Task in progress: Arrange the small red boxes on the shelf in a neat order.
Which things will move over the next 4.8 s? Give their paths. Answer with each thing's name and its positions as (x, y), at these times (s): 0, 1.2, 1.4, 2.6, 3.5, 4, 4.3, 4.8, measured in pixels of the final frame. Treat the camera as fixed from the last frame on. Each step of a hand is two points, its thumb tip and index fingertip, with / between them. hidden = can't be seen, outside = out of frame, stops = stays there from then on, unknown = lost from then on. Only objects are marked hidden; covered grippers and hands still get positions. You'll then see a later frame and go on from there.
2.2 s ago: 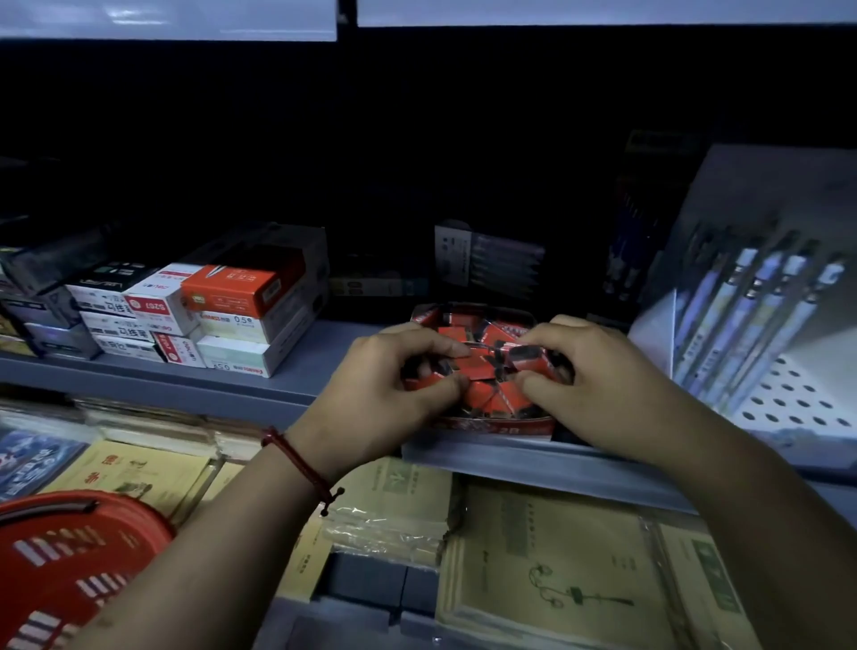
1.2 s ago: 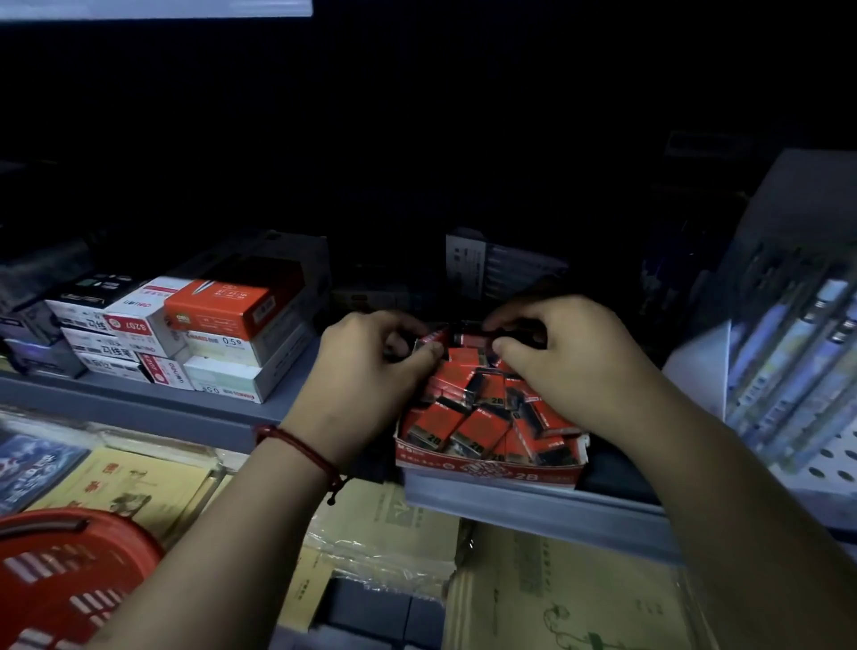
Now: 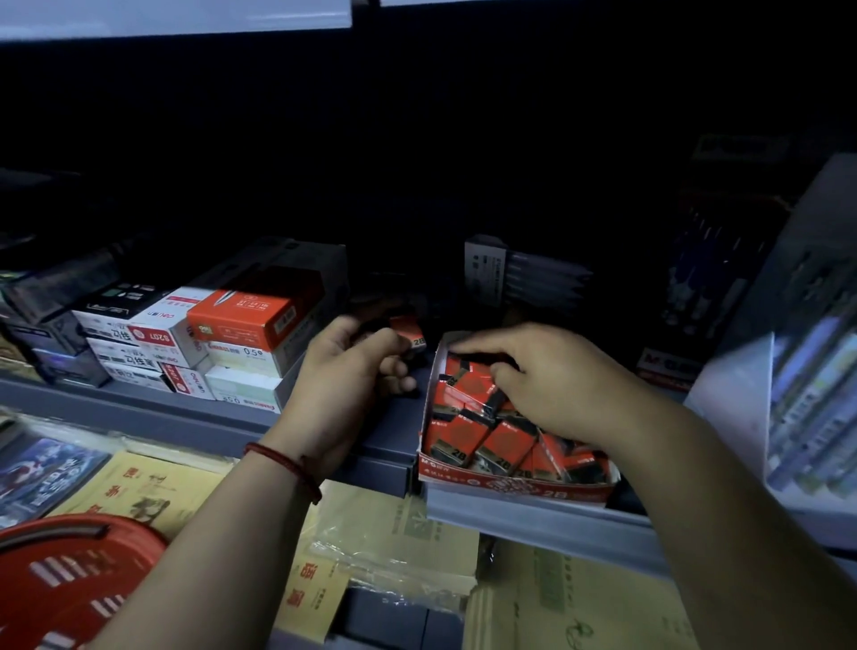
small red eraser box: (407, 331) (454, 357) (458, 358) (456, 368) (447, 361) (451, 360) hidden hidden
small red eraser box: hidden (492, 354) (495, 351) (500, 353) (486, 364) (482, 357) (500, 349) (510, 334)
left hand: (403, 343)/(397, 336) (446, 345)/(465, 333) (451, 344)/(458, 329) (477, 351)/(450, 352) (428, 342)/(431, 343) (443, 343)/(460, 343) (459, 345)/(460, 335) (498, 348)/(474, 337)
right hand: (494, 356)/(445, 336) (509, 336)/(522, 363) (507, 336)/(513, 353) (504, 338)/(500, 334) (496, 343)/(507, 349) (498, 330)/(507, 334) (524, 326)/(518, 318) (546, 328)/(527, 313)

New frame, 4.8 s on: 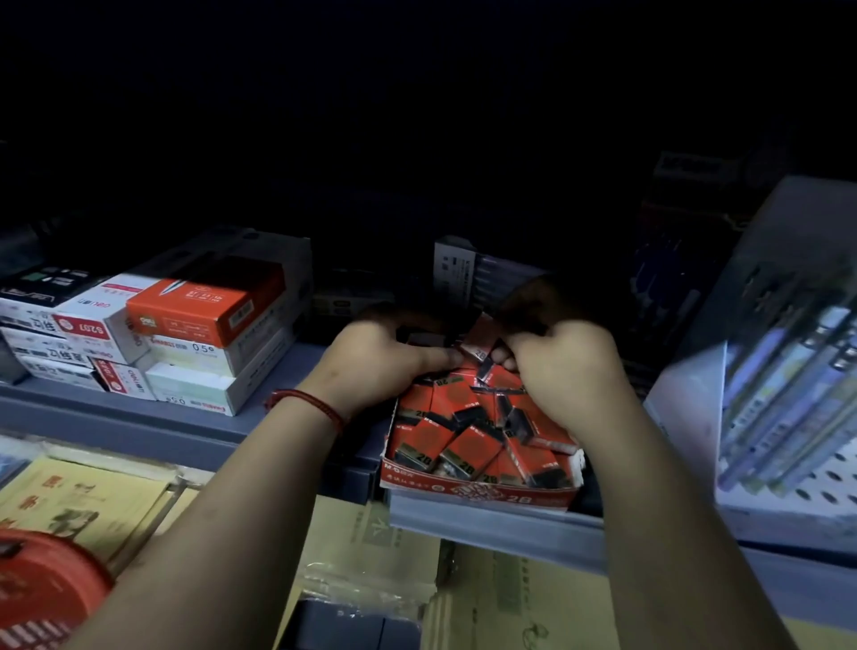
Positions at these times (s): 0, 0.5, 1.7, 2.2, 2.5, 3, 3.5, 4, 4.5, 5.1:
small red eraser box: (481, 336) (452, 350) (423, 389) (423, 389) (423, 389) (423, 389) (423, 389) (423, 389) hidden hidden
small red eraser box: (426, 340) (409, 310) (392, 362) (400, 372) (398, 376) (399, 377) (398, 378) (398, 377) (406, 381) (406, 378)
left hand: (467, 350)/(444, 339) (403, 318)/(406, 323) (395, 368)/(412, 335) (395, 367)/(432, 350) (395, 365)/(426, 361) (393, 366)/(425, 361) (399, 368)/(426, 363) (396, 364)/(426, 361) (413, 350)/(435, 356) (444, 339)/(445, 334)
right hand: (515, 331)/(497, 316) (477, 329)/(464, 317) (437, 359)/(442, 361) (478, 352)/(460, 337) (476, 363)/(469, 350) (456, 369)/(482, 381) (461, 370)/(475, 377) (456, 367)/(462, 368) (453, 335)/(467, 333) (458, 333)/(484, 350)

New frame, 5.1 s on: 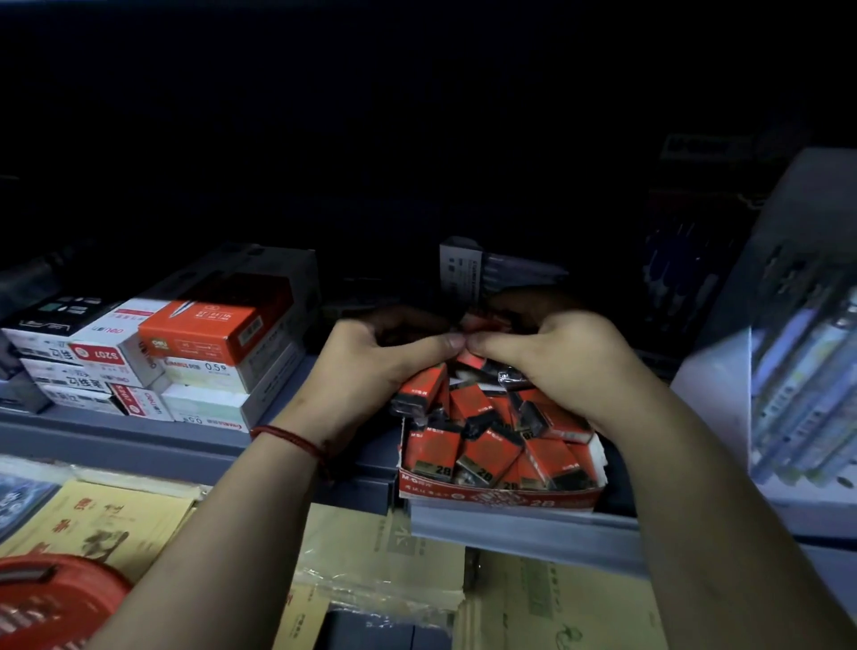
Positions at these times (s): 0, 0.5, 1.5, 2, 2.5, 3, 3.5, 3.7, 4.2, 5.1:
small red eraser box: (420, 389) (420, 389) (420, 389) (420, 389) (420, 389) (420, 389) (420, 389) (420, 389) (445, 345) (487, 362)
small red eraser box: (485, 323) (483, 325) (461, 330) (466, 326) (465, 360) (460, 368) stops
small red eraser box: hidden hidden hidden hidden hidden hidden (401, 387) (401, 387) (390, 356) (426, 336)
left hand: (455, 342)/(456, 337) (453, 338)/(446, 352) (428, 335)/(433, 348) (429, 334)/(432, 347) (427, 331)/(429, 345) (424, 331)/(429, 348) (418, 323)/(427, 351) (385, 337)/(410, 344) (388, 355)/(399, 341) (412, 334)/(415, 336)
right hand: (468, 335)/(496, 351) (482, 318)/(476, 297) (481, 335)/(474, 320) (488, 321)/(472, 288) (487, 336)/(472, 329) (483, 343)/(465, 349) (501, 312)/(472, 307) (440, 338)/(427, 326) (438, 349)/(458, 347) (492, 347)/(480, 337)

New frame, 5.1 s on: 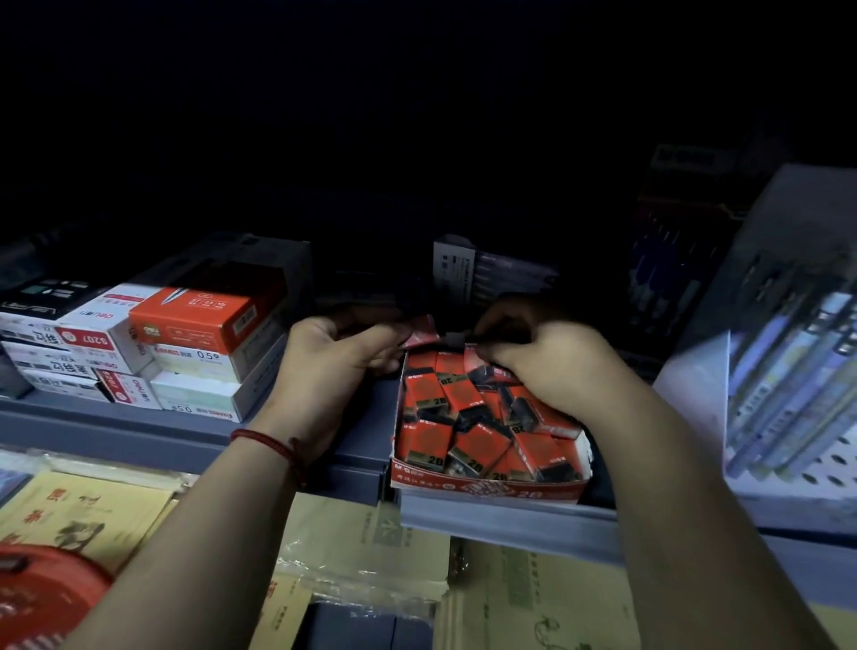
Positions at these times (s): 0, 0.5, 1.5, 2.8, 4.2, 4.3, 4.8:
small red eraser box: (478, 359) (480, 371) (479, 347) (509, 365) hidden hidden hidden
small red eraser box: (419, 331) (422, 336) (422, 331) (456, 347) (427, 316) (431, 317) (485, 322)
left hand: (406, 329)/(408, 331) (407, 328)/(409, 334) (412, 335)/(415, 309) (457, 342)/(457, 320) (423, 321)/(431, 301) (424, 326)/(429, 303) (463, 345)/(452, 315)
right hand: (484, 344)/(472, 334) (481, 352)/(474, 352) (490, 329)/(484, 316) (514, 352)/(511, 341) (465, 321)/(466, 322) (496, 322)/(475, 313) (499, 314)/(492, 288)

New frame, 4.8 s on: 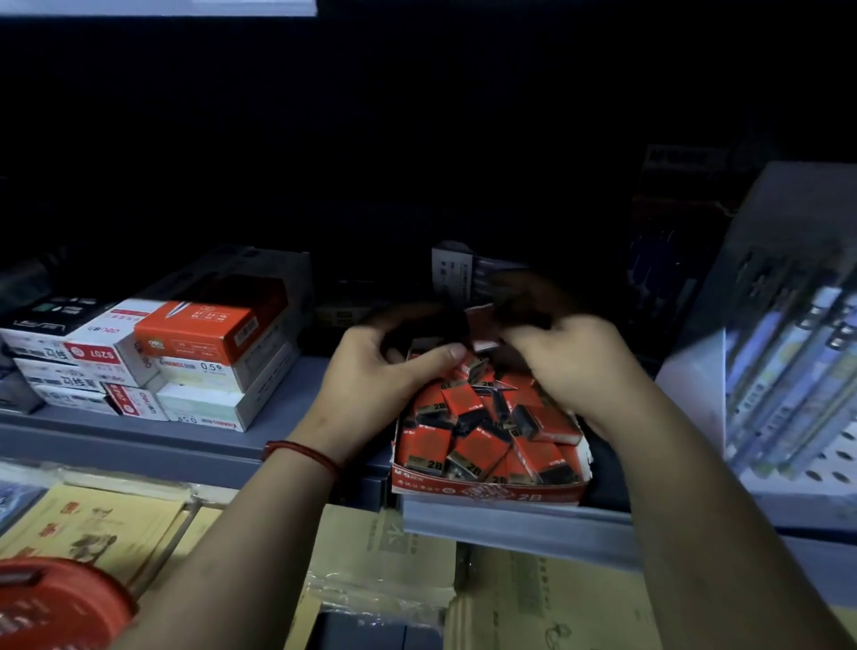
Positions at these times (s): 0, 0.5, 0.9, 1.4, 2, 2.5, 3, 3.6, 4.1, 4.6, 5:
small red eraser box: (482, 326) (510, 358) (505, 373) (511, 357) (526, 335) hidden hidden hidden hidden (513, 359) (507, 367)
left hand: (460, 350)/(450, 320) (477, 369)/(461, 333) (462, 367)/(458, 339) (473, 365)/(459, 334) (477, 366)/(458, 332) (472, 364)/(457, 335) (472, 365)/(458, 334) (472, 363)/(458, 334) (468, 366)/(456, 332) (476, 368)/(461, 340) (453, 348)/(453, 330)
right hand: (495, 318)/(487, 292) (519, 342)/(510, 328) (506, 358)/(506, 349) (495, 354)/(512, 352) (533, 330)/(536, 321) (508, 356)/(524, 374) (520, 374)/(492, 377) (504, 371)/(529, 382) (543, 325)/(517, 325) (501, 337)/(518, 324) (488, 340)/(512, 339)

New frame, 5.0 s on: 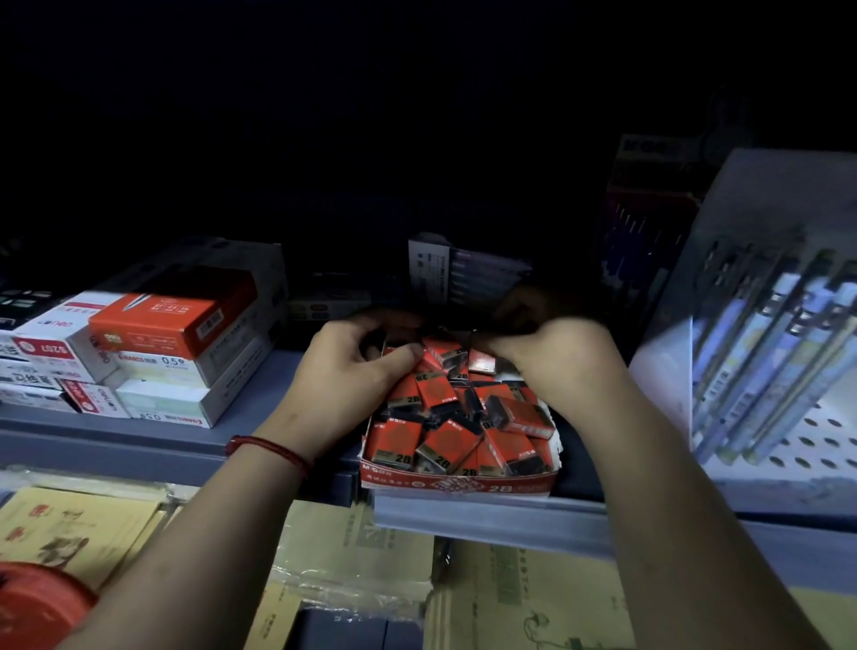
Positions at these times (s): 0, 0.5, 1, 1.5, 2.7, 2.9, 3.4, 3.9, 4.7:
small red eraser box: hidden hidden hidden (499, 327) (508, 367) (506, 365) (505, 371) (509, 371) (490, 336)
left hand: (427, 340)/(427, 322) (438, 348)/(429, 331) (435, 349)/(438, 332) (430, 356)/(429, 324) (419, 347)/(422, 330) (420, 346)/(425, 329) (422, 344)/(429, 330) (420, 344)/(426, 328) (431, 351)/(437, 340)
right hand: (463, 332)/(487, 330) (470, 345)/(472, 348) (449, 322)/(456, 332) (502, 318)/(497, 309) (502, 345)/(508, 352) (507, 345)/(534, 363) (507, 349)/(505, 357) (519, 351)/(507, 356) (503, 323)/(486, 309)

